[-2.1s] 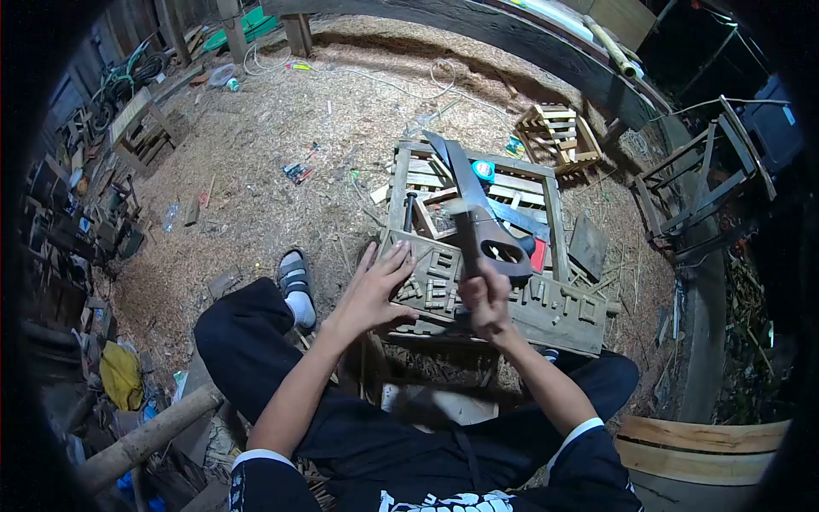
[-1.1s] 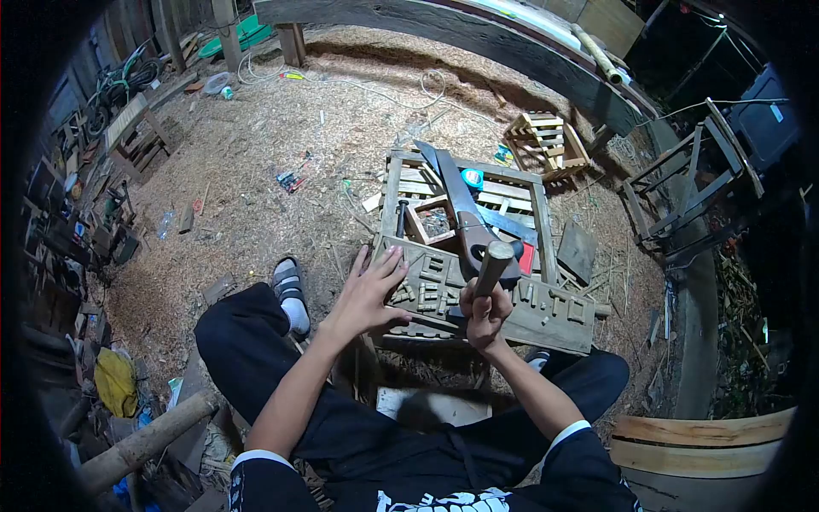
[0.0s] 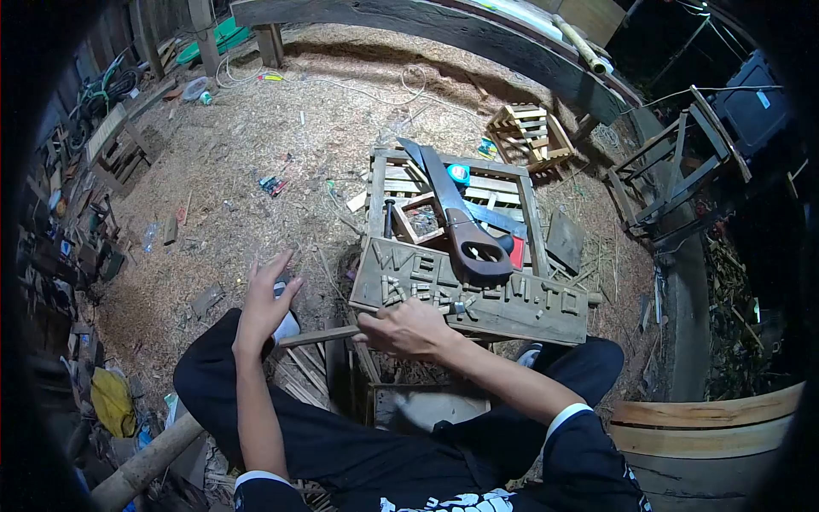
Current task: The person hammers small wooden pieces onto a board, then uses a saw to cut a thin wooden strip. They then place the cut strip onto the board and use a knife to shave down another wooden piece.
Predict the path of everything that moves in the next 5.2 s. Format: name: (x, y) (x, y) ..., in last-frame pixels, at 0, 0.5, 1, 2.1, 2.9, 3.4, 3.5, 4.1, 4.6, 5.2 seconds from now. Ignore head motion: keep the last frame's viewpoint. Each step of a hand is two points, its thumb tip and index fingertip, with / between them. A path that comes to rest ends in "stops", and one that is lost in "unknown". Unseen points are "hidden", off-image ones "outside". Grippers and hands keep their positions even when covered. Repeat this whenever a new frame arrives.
wooden-handled hammer: (369, 329) (473, 268) (494, 252) (565, 288) (592, 295) (615, 310) (619, 311) (636, 307) (631, 299) (631, 299)
left hand: (298, 278)/(289, 250) (350, 279)/(348, 251) (390, 315)/(397, 271) (438, 314)/(441, 303) (443, 309)/(443, 299) (484, 318)/(492, 305) (493, 319)/(502, 307) (494, 325)/(507, 312) (483, 287)/(492, 259) (480, 282)/(494, 256)
right hand: (360, 338)/(365, 317) (451, 268)/(447, 278) (473, 272)/(454, 280) (501, 309)/(504, 287) (546, 305)/(542, 291) (554, 326)/(554, 318) (552, 329)/(551, 319) (542, 320)/(545, 309) (531, 310)/(534, 295) (529, 296)/(532, 274)

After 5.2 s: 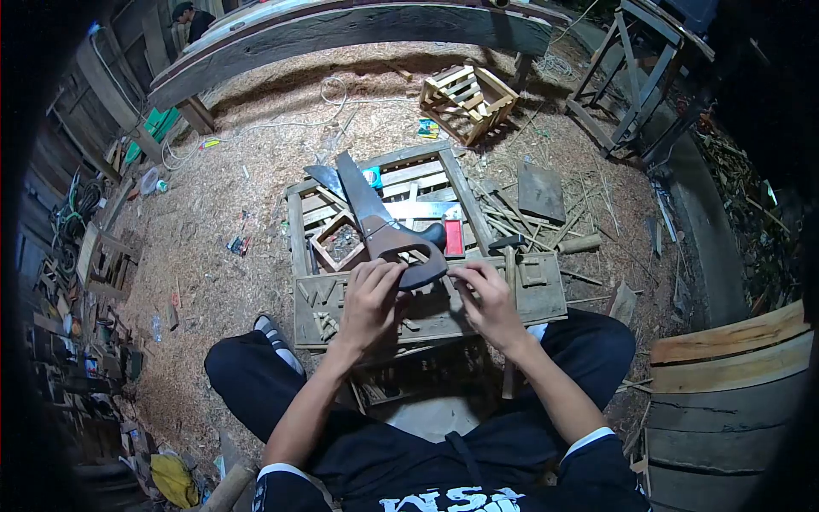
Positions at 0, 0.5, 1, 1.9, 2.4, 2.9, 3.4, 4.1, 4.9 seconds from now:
hand saw with brown handle: (375, 221) (439, 229) (461, 225) (469, 231) (448, 232) (439, 235) (430, 239) stops
long thin wooden strip: hidden (372, 226) (372, 226) (386, 233) (365, 255) (353, 258) (353, 257) (349, 254) (347, 245)
left hand: (401, 292)/(402, 261) (437, 328)/(450, 302) (446, 322)/(463, 301) (417, 274)/(427, 260) (387, 306)/(395, 293) (382, 327)/(379, 273) (381, 327)/(379, 280) (370, 307)/(371, 289) (366, 319)/(365, 309)
right hand: (461, 290)/(452, 266) (465, 299)/(455, 282) (484, 279)/(471, 265) (496, 273)/(490, 257) (477, 265)/(469, 253) (468, 257)/(459, 246) (458, 259)/(449, 247) (431, 291)/(419, 273) (433, 300)/(413, 282)

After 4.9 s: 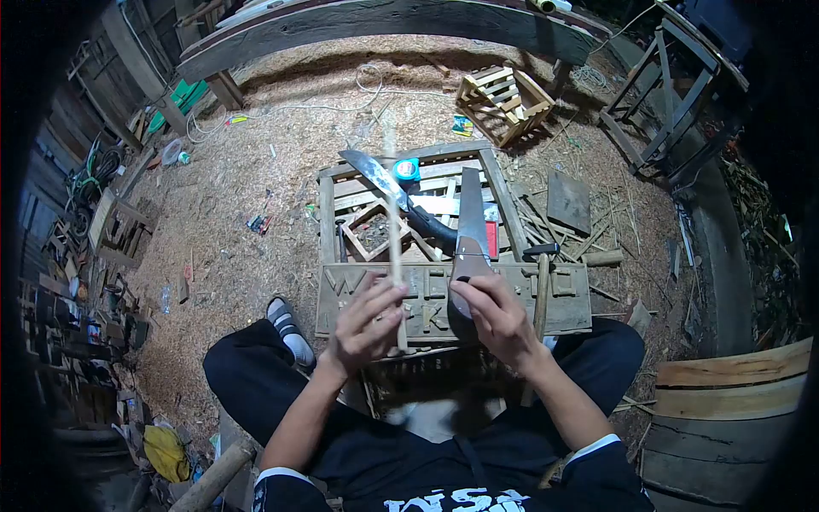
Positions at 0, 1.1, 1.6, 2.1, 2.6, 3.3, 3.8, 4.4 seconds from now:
hand saw with brown handle: (472, 241) (467, 244) (467, 244) (467, 244) (467, 244) (484, 239) (510, 224) (526, 205)
wooden sign board with raised letters: (449, 305) (449, 305) (449, 305) (449, 305) (453, 302) (456, 305) (434, 307) (374, 254)
long thin wooden strip: (394, 237) (483, 344) (469, 353) (483, 350) (510, 279) (532, 290) (559, 286) (562, 269)
left hand: (400, 314)/(402, 305) (385, 310)/(384, 294) (388, 311)/(389, 296) (392, 304)/(391, 288) (442, 322)/(433, 260) (442, 343)/(453, 265) (427, 350)/(426, 276) (368, 317)/(324, 262)
right hand: (471, 302)/(455, 282) (461, 342)/(446, 315) (461, 358)/(435, 328) (457, 342)/(448, 311) (491, 268)/(485, 253) (493, 306)/(510, 286) (524, 283)/(550, 279) (526, 256)/(555, 258)

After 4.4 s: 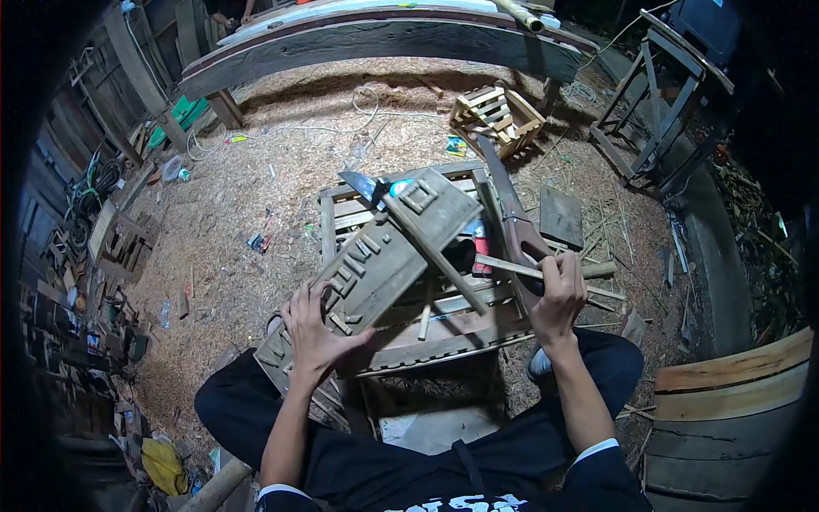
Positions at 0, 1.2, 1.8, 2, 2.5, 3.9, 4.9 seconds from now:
hand saw with brown handle: (516, 220) (506, 246) (494, 246) stops
long thin wooden strip: (550, 278) (545, 309) (538, 309) (530, 309) (512, 310) (485, 322) (485, 322)
short thin wooden strip: (420, 260) (420, 260) (425, 269) (431, 287) (418, 307) (435, 335) (431, 325)
left hand: (369, 330)/(327, 278) (405, 298)/(384, 259) (429, 306)/(439, 289) (423, 334)/(431, 323) (399, 340)/(404, 336) (421, 338)/(418, 333) (414, 328)/(413, 320)
right hand: (516, 268)/(544, 268) (513, 301)/(537, 299) (506, 300)/(529, 298) (498, 302)/(516, 297) (474, 320)/(497, 281) (464, 308)/(459, 291) (450, 328)/(435, 311)

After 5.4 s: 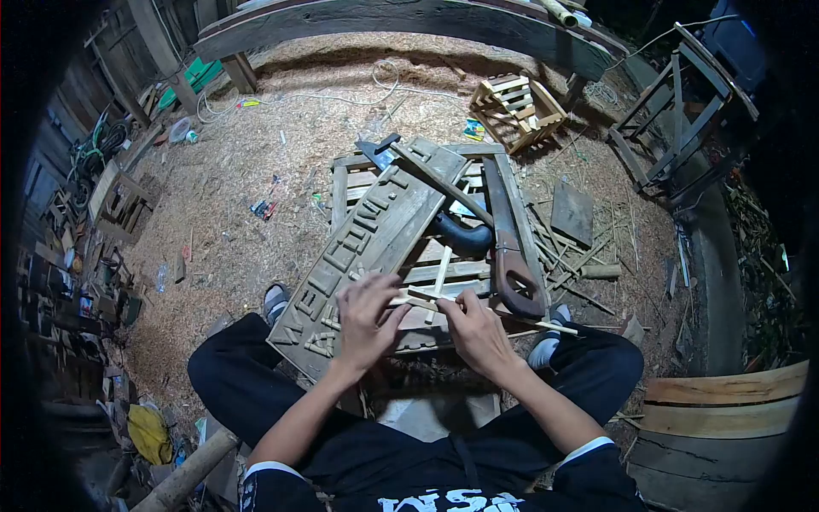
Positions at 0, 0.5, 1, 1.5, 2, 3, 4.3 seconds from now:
short thin wooden strip: (429, 305) (398, 303) (374, 291) (373, 291) (372, 291) (372, 291) (378, 302)
left hand: (405, 307)/(399, 283) (362, 324)/(326, 256) (362, 327)/(331, 261) (363, 326)/(333, 263) (367, 325)/(336, 277) (357, 320)/(345, 308) (360, 327)/(336, 271)
right hand: (453, 315)/(441, 297) (421, 314)/(396, 290) (400, 305)/(368, 282) (394, 308)/(363, 287) (392, 301)/(359, 287) (393, 301)/(360, 288) (396, 311)/(380, 293)

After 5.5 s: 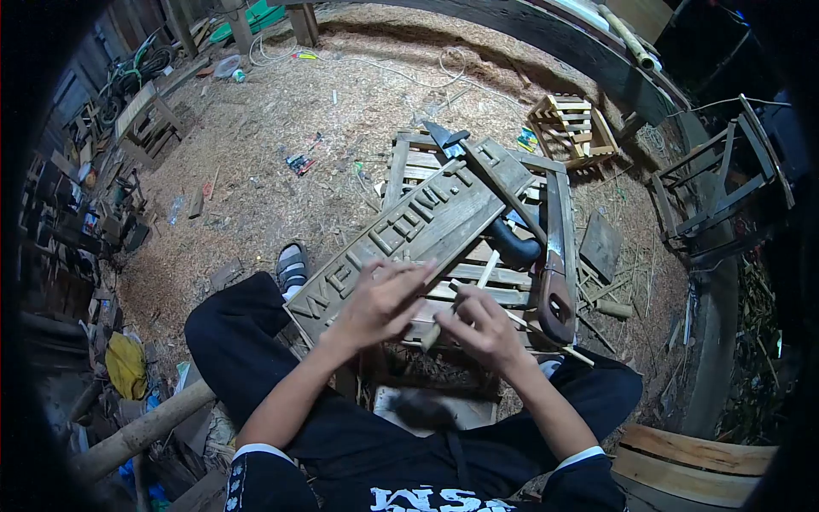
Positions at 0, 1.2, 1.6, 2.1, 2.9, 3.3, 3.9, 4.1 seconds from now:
short thin wooden strip: (442, 323) (417, 294) (418, 292) (416, 293) (448, 292) (437, 302) (438, 294) (423, 286)
left hand: (421, 299)/(433, 258) (377, 279)/(374, 255) (380, 281)/(375, 257) (367, 273)/(371, 256) (388, 276)/(383, 253) (442, 308)/(453, 280) (441, 300)/(431, 263) (414, 289)/(403, 257)
right hand: (452, 323)/(437, 309) (435, 309)/(405, 278) (435, 308)/(410, 278) (431, 305)/(411, 282) (449, 308)/(434, 294) (453, 328)/(434, 320) (445, 315)/(451, 292) (446, 306)/(443, 287)

